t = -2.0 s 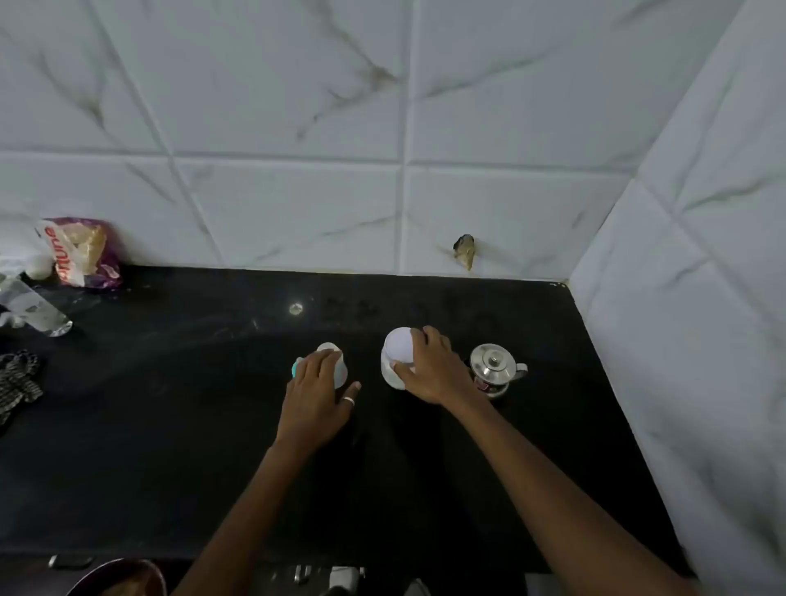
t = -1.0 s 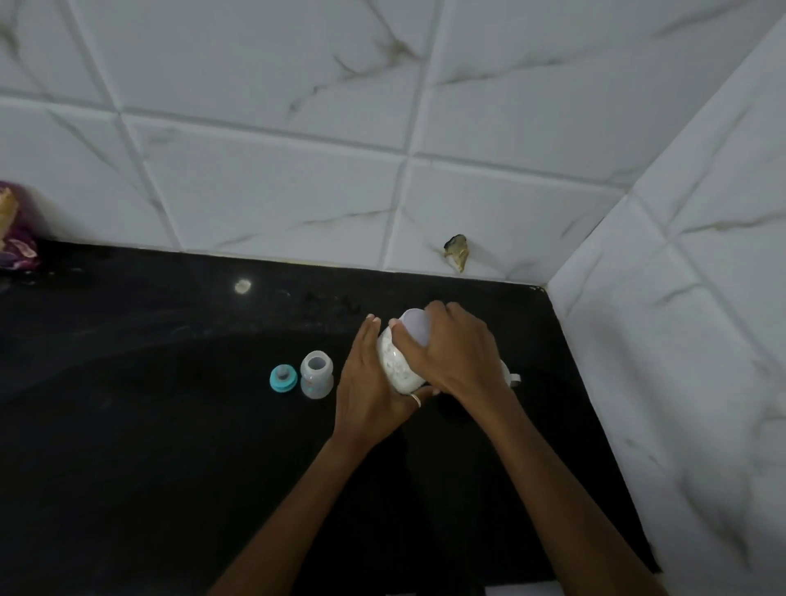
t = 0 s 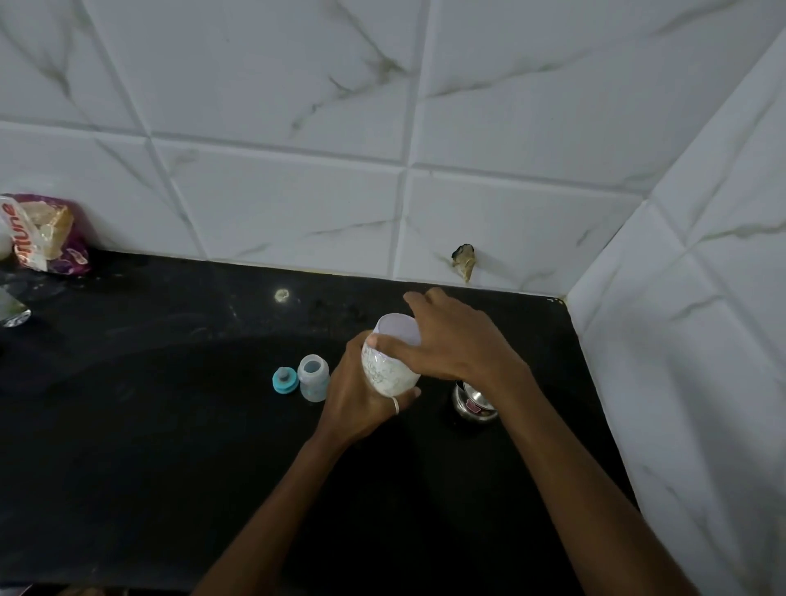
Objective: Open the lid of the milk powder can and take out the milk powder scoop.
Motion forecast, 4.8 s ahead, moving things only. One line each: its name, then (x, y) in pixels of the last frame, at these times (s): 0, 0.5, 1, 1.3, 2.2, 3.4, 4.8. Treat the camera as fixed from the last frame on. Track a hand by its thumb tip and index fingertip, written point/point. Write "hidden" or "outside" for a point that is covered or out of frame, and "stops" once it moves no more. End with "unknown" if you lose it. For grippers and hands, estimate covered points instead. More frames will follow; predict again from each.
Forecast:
clear milk powder jar: (388, 370) (384, 378) (381, 390) (379, 378) (375, 397) (387, 397) (399, 379)
round lavender jar lid: (398, 331) (401, 342) (398, 358) (425, 344) (424, 452) (428, 458) (428, 458)
pale green measuring scoop: hidden hidden hidden (389, 384) (389, 384) (400, 394) (443, 353)
left hand: (415, 400)/(379, 343) (417, 400)/(385, 339) (405, 419)/(378, 357) (407, 408)/(389, 369) (401, 434)/(373, 375) (394, 432)/(366, 367) (418, 414)/(398, 359)
right hand: (376, 339)/(404, 295) (385, 360)/(398, 303) (385, 383)/(401, 318) (410, 367)/(428, 309) (401, 456)/(430, 414) (432, 413)/(416, 410) (465, 370)/(464, 362)

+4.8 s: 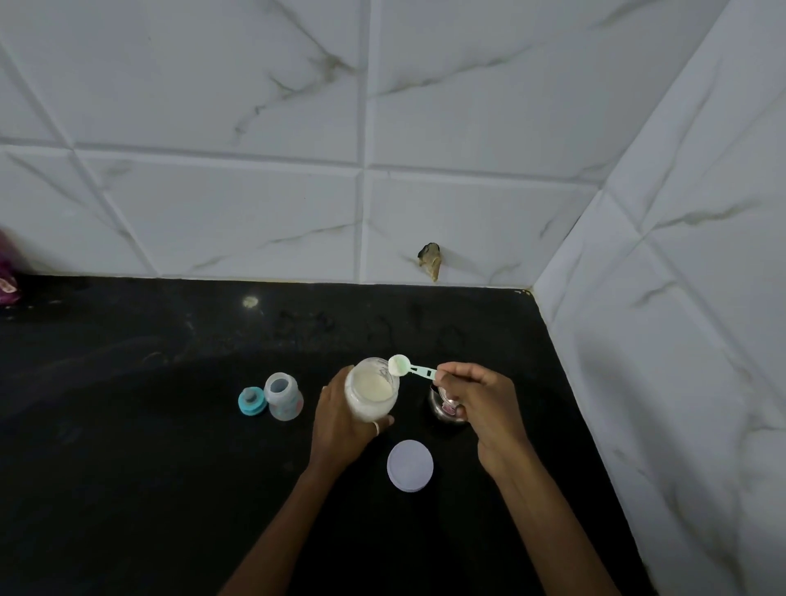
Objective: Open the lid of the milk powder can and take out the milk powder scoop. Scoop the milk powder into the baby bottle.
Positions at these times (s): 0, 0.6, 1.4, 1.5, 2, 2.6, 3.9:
pale green measuring scoop: (411, 367) (398, 365) (316, 384) (308, 387) (296, 366) (294, 317) (269, 342)
clear baby bottle: (284, 396) (284, 396) (284, 396) (284, 396) (285, 387) (298, 336) (302, 332)
left hand: (394, 424)/(369, 369) (399, 419)/(372, 368) (301, 423)/(253, 391) (300, 417)/(250, 383) (304, 396)/(283, 375) (325, 348)/(290, 311) (329, 344)/(290, 310)
right hand: (437, 376)/(436, 369) (428, 382)/(425, 373) (359, 384)/(358, 376) (355, 387)/(353, 379) (357, 368)/(354, 358) (363, 302)/(361, 297) (352, 323)/(341, 317)

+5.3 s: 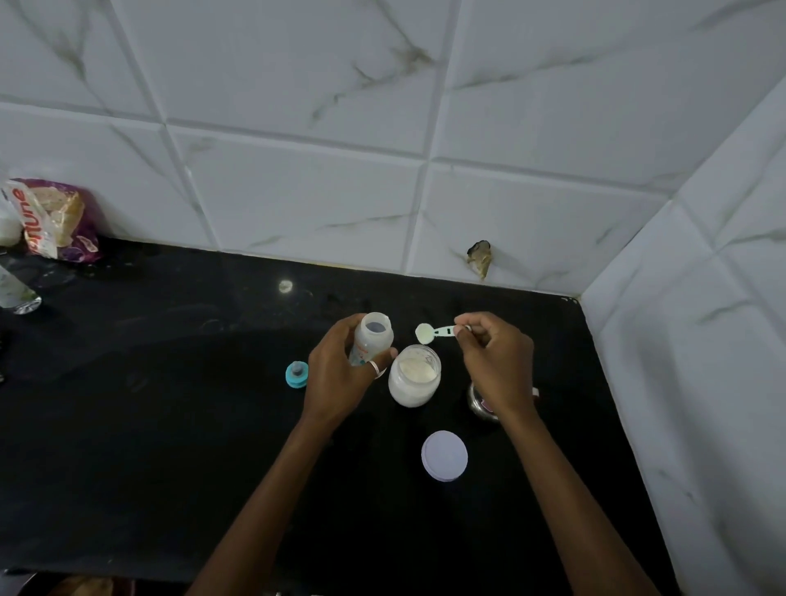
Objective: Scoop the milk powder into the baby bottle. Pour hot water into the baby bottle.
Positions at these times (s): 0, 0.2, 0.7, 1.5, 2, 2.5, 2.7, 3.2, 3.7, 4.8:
pale green measuring scoop: (437, 332) (433, 352) (417, 368) hidden hidden hidden hidden (426, 364) stops
clear baby bottle: (371, 338) (372, 347) (372, 362) (433, 358) (484, 363) (481, 375) (467, 376) (416, 339) (363, 292) (337, 273)
small steel kettle: (483, 403) (483, 403) (483, 403) (483, 403) (483, 403) (612, 393) (619, 395) (688, 347) (518, 220) (379, 216)
left hand: (394, 354)/(371, 318) (393, 364)/(372, 329) (393, 379)/(371, 343) (452, 379)/(434, 335) (500, 388)/(491, 343) (497, 400)/(487, 356) (483, 402)/(469, 355) (440, 361)/(419, 318) (395, 305)/(365, 258) (366, 287)/(332, 238)
right hand: (461, 329)/(457, 320) (449, 342)/(441, 336) (428, 362)/(419, 352) (544, 347)/(533, 361) (523, 372)/(532, 399) (527, 367)/(529, 399) (532, 363)/(537, 397) (551, 283)/(550, 324) (494, 165)/(524, 206) (409, 147)/(448, 170)

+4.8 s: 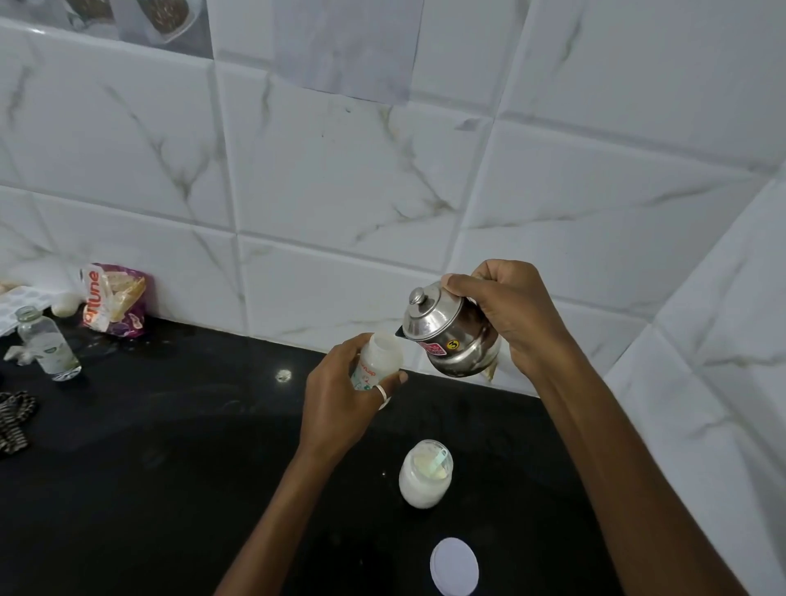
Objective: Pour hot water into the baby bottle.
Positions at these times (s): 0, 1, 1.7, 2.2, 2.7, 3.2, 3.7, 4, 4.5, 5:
small steel kettle: (451, 329) (448, 319) (451, 315) (455, 319) (460, 323) (463, 322) stops
right hand: (446, 275)/(475, 294) (435, 267)/(459, 280) (438, 262)/(466, 276) (441, 262)/(470, 277) (447, 265)/(477, 280) (451, 265)/(480, 280) (453, 264)/(482, 279) stops

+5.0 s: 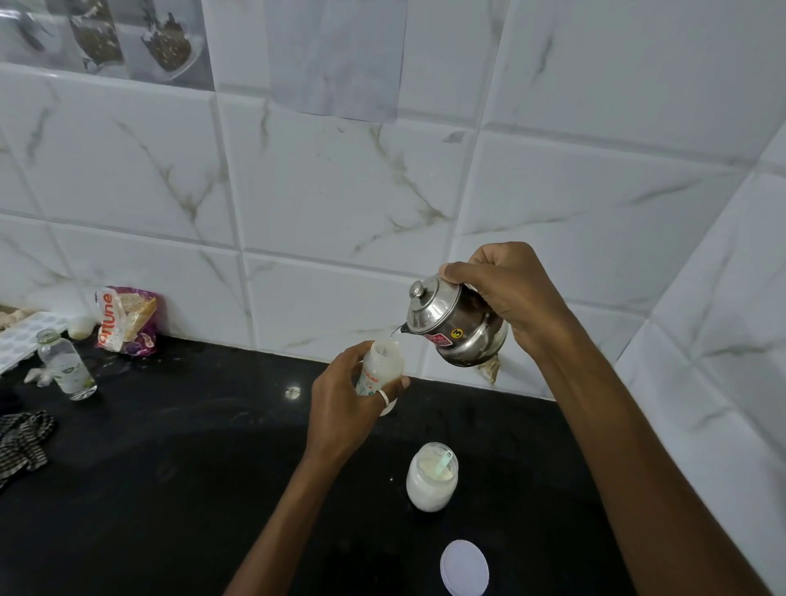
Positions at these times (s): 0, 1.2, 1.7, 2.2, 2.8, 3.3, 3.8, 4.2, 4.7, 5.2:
clear baby bottle: (381, 370) (382, 371) (382, 372) (383, 372) (386, 370) (410, 361) (458, 380) (460, 428) (448, 454) (450, 455)
small steel kettle: (456, 322) (457, 323) (456, 323) (455, 323) (461, 325) (480, 330) (530, 370) (537, 441) (518, 470) (511, 473)
left hand: (405, 383)/(379, 344) (404, 383)/(378, 345) (404, 384)/(378, 345) (404, 385)/(380, 347) (409, 381)/(384, 344) (433, 371)/(406, 333) (480, 391)/(457, 355) (482, 444)/(456, 407) (471, 472)/(445, 434) (471, 471)/(446, 433)
right hand: (444, 269)/(472, 282) (443, 270)/(469, 282) (442, 270)/(470, 283) (441, 272)/(468, 283) (450, 274)/(474, 286) (481, 280)/(509, 297) (548, 328)/(558, 346) (555, 412)/(556, 425) (532, 454)/(535, 458) (526, 462)/(529, 465)

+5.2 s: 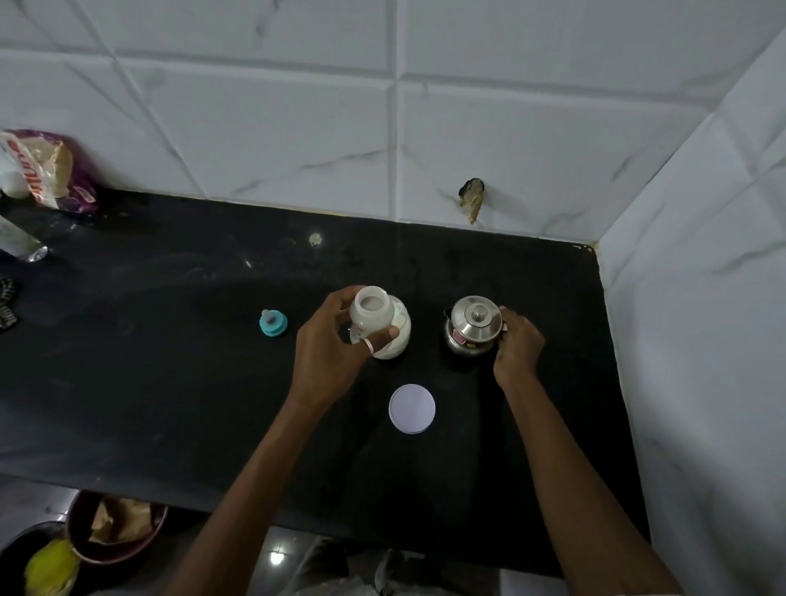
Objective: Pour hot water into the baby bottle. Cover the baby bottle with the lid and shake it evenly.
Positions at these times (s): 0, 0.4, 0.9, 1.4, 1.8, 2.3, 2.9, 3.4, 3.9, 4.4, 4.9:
clear baby bottle: (370, 315) (379, 316) (375, 327) (304, 316) (202, 291) (185, 302) (196, 299) (251, 260) (251, 199) (209, 218) (214, 217)
blue bottle cap with teat: (273, 322) (273, 322) (273, 322) (273, 322) (273, 322) (265, 321) (284, 309) (287, 212) (234, 138) (208, 167) (195, 158)
left hand: (394, 332)/(368, 290) (401, 336)/(375, 293) (400, 347)/(373, 302) (328, 334)/(303, 288) (223, 311)/(204, 270) (203, 317)/(189, 285) (211, 312)/(199, 282) (271, 280)/(255, 240) (269, 206)/(250, 152) (241, 217)/(215, 160) (235, 217)/(208, 151)
right hand: (494, 312)/(496, 315) (501, 310)/(500, 321) (511, 315)/(522, 320) (434, 289)/(453, 284) (306, 278)/(327, 268) (249, 328)/(260, 294) (277, 319)/(273, 293) (275, 232)/(266, 191) (247, 161)/(188, 121) (194, 186)/(178, 145) (170, 196)/(188, 124)

